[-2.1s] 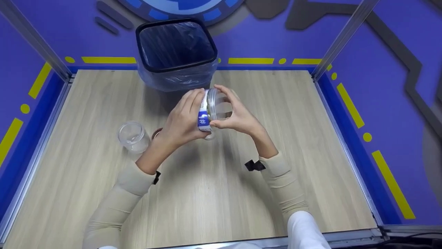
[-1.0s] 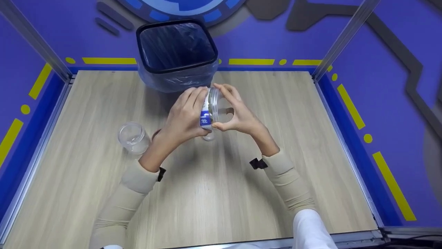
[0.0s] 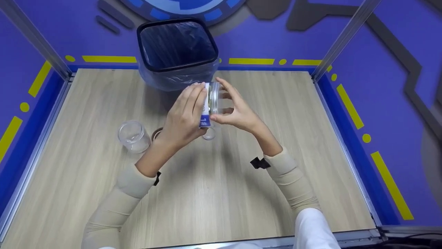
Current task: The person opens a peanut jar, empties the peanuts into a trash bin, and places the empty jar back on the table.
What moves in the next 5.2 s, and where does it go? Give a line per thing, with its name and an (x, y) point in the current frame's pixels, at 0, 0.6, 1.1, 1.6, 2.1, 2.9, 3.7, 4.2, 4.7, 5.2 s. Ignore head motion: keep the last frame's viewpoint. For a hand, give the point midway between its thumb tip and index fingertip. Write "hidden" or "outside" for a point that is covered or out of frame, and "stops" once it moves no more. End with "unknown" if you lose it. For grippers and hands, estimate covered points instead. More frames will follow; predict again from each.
clear plastic jar with blue and white label: (198, 106) (195, 114) (197, 110) (198, 111) (197, 112) (196, 110) (196, 113) (193, 114) (191, 115) (190, 117)
large clear plastic lid: (216, 101) (217, 114) (217, 107) (214, 109) (219, 112) (233, 115) (237, 124) (229, 128) stops
left hand: (208, 106) (209, 117) (210, 114) (210, 114) (210, 117) (197, 116) (197, 119) (195, 120) (193, 121) (191, 122)
right hand: (215, 99) (211, 116) (213, 106) (211, 108) (214, 114) (233, 114) (238, 122) (243, 127) (245, 124) (246, 121)

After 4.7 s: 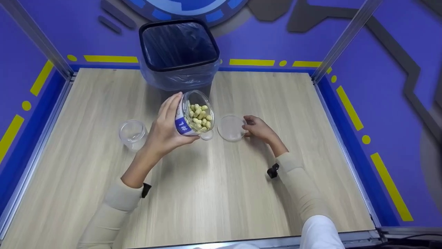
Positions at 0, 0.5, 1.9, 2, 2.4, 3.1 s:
clear plastic jar with blue and white label: (192, 114) (191, 116) (175, 89) (173, 86) (168, 67) (154, 25)
pale peanuts: (200, 118) (198, 120) (184, 94) (182, 90) (176, 73) (165, 38)
left hand: (194, 120) (192, 122) (177, 96) (176, 93) (169, 74) (159, 29)
right hand: (245, 125) (246, 121) (217, 52) stops

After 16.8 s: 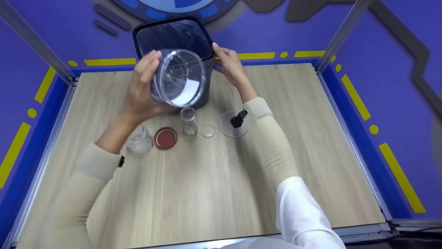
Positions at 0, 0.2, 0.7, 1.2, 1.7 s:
clear plastic jar with blue and white label: hidden (182, 91) (196, 112) (224, 123) (254, 119)

